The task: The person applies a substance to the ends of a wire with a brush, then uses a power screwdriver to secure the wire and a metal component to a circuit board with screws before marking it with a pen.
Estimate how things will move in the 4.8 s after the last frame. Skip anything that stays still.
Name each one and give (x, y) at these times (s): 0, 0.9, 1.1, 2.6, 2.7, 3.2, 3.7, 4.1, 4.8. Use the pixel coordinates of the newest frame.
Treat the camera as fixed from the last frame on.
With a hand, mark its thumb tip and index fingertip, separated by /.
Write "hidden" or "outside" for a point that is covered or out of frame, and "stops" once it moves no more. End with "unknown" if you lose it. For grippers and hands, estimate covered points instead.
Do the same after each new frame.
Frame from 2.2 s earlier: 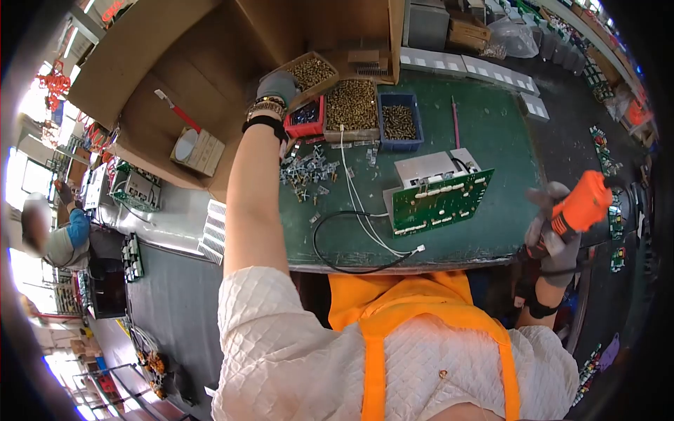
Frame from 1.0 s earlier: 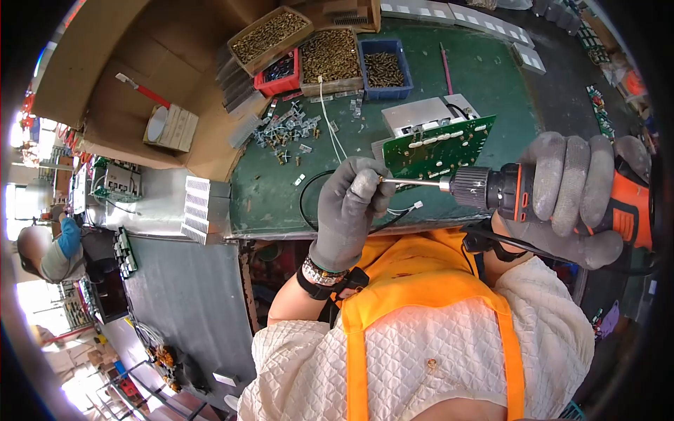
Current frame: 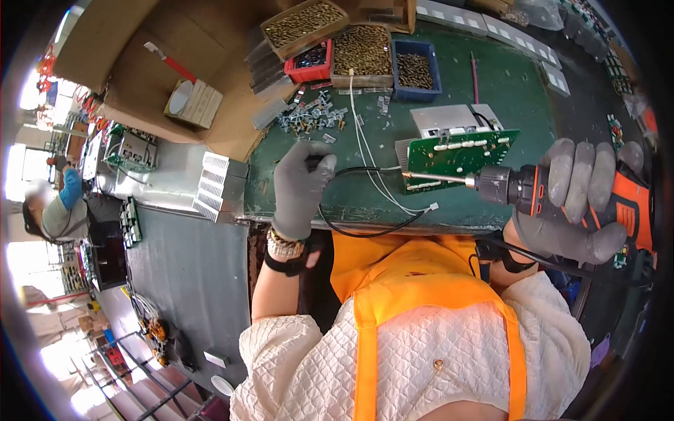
orange and black power screwdriver: (550, 192) (538, 216) (538, 214) (571, 166) (575, 152) (513, 57) (467, 32) (459, 32) (448, 33)
small metal clamp plate: (343, 144) (388, 156) (388, 157) (442, 133) (451, 130) (434, 123) stops
brass screw: (406, 174) (406, 161) (405, 158) (450, 128) (459, 124) (455, 99) (450, 97) (445, 102) (444, 96)
left hand: (330, 161)/(328, 154) (380, 166)/(377, 161) (378, 166)/(375, 162) (355, 88)/(347, 88) (367, 85)/(361, 84) (416, 124)/(414, 116) (415, 128)/(413, 122) stops
right hand: (615, 261)/(635, 140) (570, 315)/(635, 201) (570, 311)/(634, 195) (627, 211)/(634, 131) (631, 175)/(626, 103) (544, 12)/(517, 8) outside outside outside

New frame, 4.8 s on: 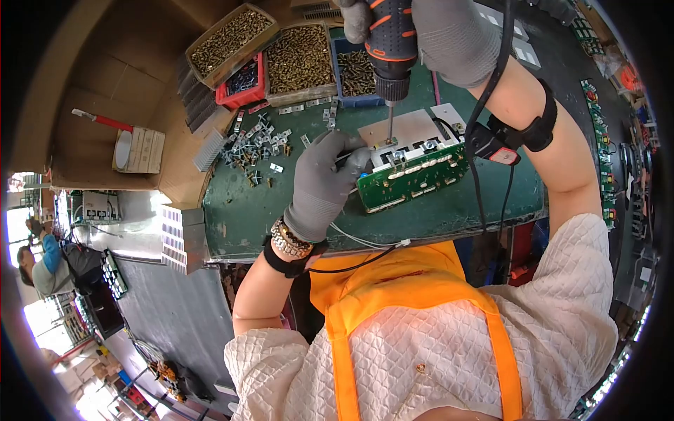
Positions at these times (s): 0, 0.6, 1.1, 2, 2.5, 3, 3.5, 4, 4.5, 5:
orange and black power screwdriver: (391, 37) (380, 36) (387, 39) (526, 150) (529, 141) stops
green circuit board with heat sinks and wires: (412, 172) (411, 172) (411, 175) (437, 203) (97, 322) hidden hidden hidden hidden hidden
green circuit board with transformer and red capacitors: hidden hidden hidden hidden hidden hidden (602, 341) (587, 321) (580, 316) (585, 307)
brass screw: (389, 141) (391, 144) (408, 163) hidden hidden hidden hidden hidden hidden hidden
left hand: (365, 154)/(360, 148) (357, 153)/(360, 143) (354, 152)/(355, 145) (421, 245)/(383, 217) (112, 301)/(91, 305) (100, 239)/(88, 230) (265, 217)/(238, 188) (438, 217)/(431, 200) (443, 212)/(433, 197) (421, 203)/(417, 187)
right hand: outside outside outside (538, 156)/(538, 125) (419, 233)/(417, 205) (414, 231)/(415, 209) (570, 230)/(571, 226) (587, 326)/(588, 327) (591, 313)/(587, 319) (597, 294)/(595, 299)

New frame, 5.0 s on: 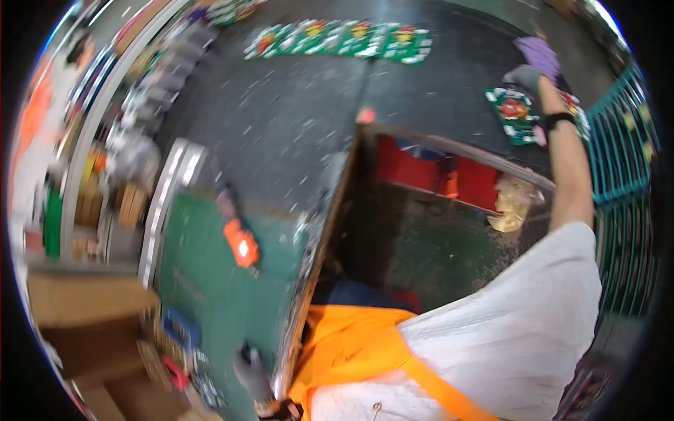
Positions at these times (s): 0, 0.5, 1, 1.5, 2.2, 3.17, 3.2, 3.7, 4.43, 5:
orange and black power screwdriver: (234, 226) (234, 226) (234, 226) (234, 224) (232, 319) (274, 315) (275, 313) (275, 291) (266, 192) (268, 195)
green circuit board with transformer and red capacitors: (515, 114) (193, 329) (230, 376) (240, 366) stops
large aluminium heat sink: (192, 164) (192, 164) (192, 164) (192, 164) (192, 164) (192, 164) (192, 164) (192, 164) (192, 161) (180, 223)
brass screw: hidden hidden hidden hidden hidden (184, 302) (184, 301) (192, 284) (206, 122) (201, 122)
left hand: (253, 350)/(245, 345) (264, 379)/(253, 374) (249, 414)/(237, 412) (177, 339)/(176, 335) (149, 348)/(149, 345) (175, 303)/(183, 300) (174, 302)/(183, 298) (181, 279)/(187, 279) (198, 180)/(178, 166) (195, 245)/(173, 231)
right hand: (506, 81)/(511, 87) (226, 291)/(217, 288) (233, 360)/(231, 362) (239, 254)/(224, 215) (243, 339)/(241, 330) (296, 346)/(279, 322) (297, 344)/(280, 320) (300, 325)/(285, 297) (268, 228)/(262, 213) (271, 219)/(264, 211)

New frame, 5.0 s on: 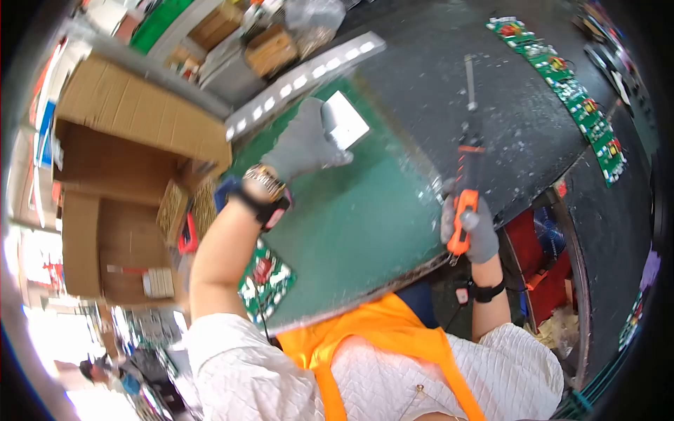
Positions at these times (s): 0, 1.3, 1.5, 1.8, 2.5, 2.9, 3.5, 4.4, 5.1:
orange and black power screwdriver: (467, 184) (264, 288) (265, 286) (266, 286) (247, 314) (256, 316) (292, 321) (287, 319) (265, 332)
green circuit board with transformer and red capacitors: (263, 279) (261, 272) (261, 273) (260, 273) (255, 277) (257, 284) (231, 267) stops
large aluminium heat sink: (343, 120) (252, 289) (253, 289) (255, 291) (248, 297) (249, 299) (204, 255) stops
brass screw: (468, 58) hidden hidden hidden (216, 215) (222, 217) (237, 260) (233, 258) (220, 269)
left hand: (349, 159)/(326, 121) (278, 312)/(235, 287) (279, 312)/(236, 287) (281, 311)/(237, 289) (272, 315)/(228, 301) (263, 317)/(228, 295) (209, 286)/(207, 251) (209, 284)/(206, 254) (210, 283)/(207, 257)
right hand: (464, 215)/(449, 192) (290, 296)/(289, 272) (290, 296)/(290, 271) (288, 304)/(293, 283) (283, 308)/(281, 293) (292, 318)/(291, 299) (319, 356)/(320, 318) (312, 353)/(312, 323) (294, 369)/(292, 348)

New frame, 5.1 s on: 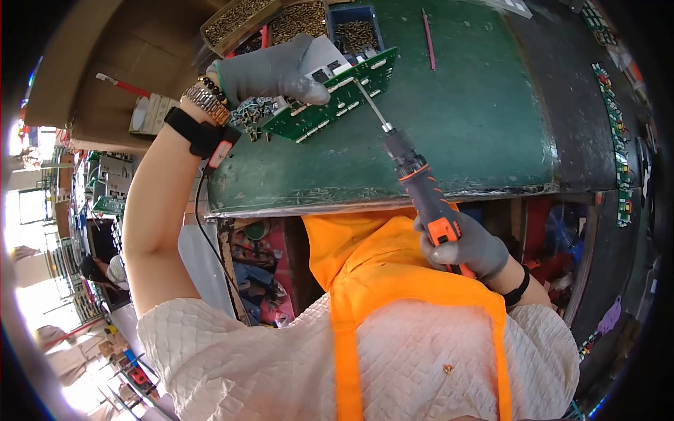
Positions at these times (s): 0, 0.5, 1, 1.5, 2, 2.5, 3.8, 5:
orange and black power screwdriver: (423, 192) (413, 62) (405, 56) (393, 49) (405, 56) (404, 54) (382, 203) (363, 219)
large aluminium heat sink: (322, 59) (324, 71) (304, 76) (304, 76) (304, 76) (304, 76) (306, 54) (307, 57)
brass screw: hidden hidden hidden hidden hidden outside (293, 115) (286, 116)
left hand: (319, 97)/(320, 64) (327, 103)/(320, 40) (309, 40)/(315, 34) (293, 13)/(283, 18) outside outside (305, 87)/(314, 50) (313, 92)/(317, 53)
right hand: (436, 259)/(419, 229) (400, 122)/(402, 71) (391, 117)/(398, 71) (396, 113)/(401, 62) (407, 103)/(399, 54) (410, 100)/(401, 54) (390, 265)/(390, 205) (373, 279)/(361, 240)

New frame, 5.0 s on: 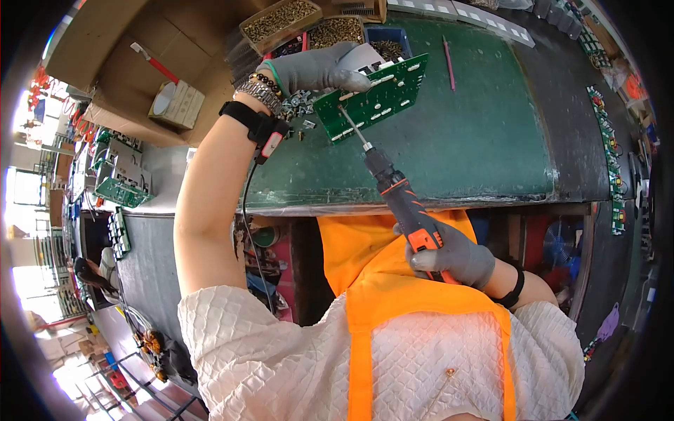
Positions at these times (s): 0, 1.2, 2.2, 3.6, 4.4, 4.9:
orange and black power screwdriver: (405, 208) (447, 76) (438, 70) (445, 78) (449, 83) (450, 82)
large aluminium heat sink: (360, 61) (354, 87) stops
narrow aluminium heat sink: hidden hidden (258, 36) (249, 105) (411, 52) (410, 67)
left hand: (370, 90)/(366, 60) (347, 53)/(349, 49) outside (246, 122)/(237, 108) (406, 34)/(406, 27) (408, 48)/(411, 51)
right hand: (417, 263)/(399, 231) (441, 126)/(437, 91) (451, 121)/(438, 76) (450, 129)/(445, 85) (446, 136)/(442, 95) (445, 137)/(441, 98)

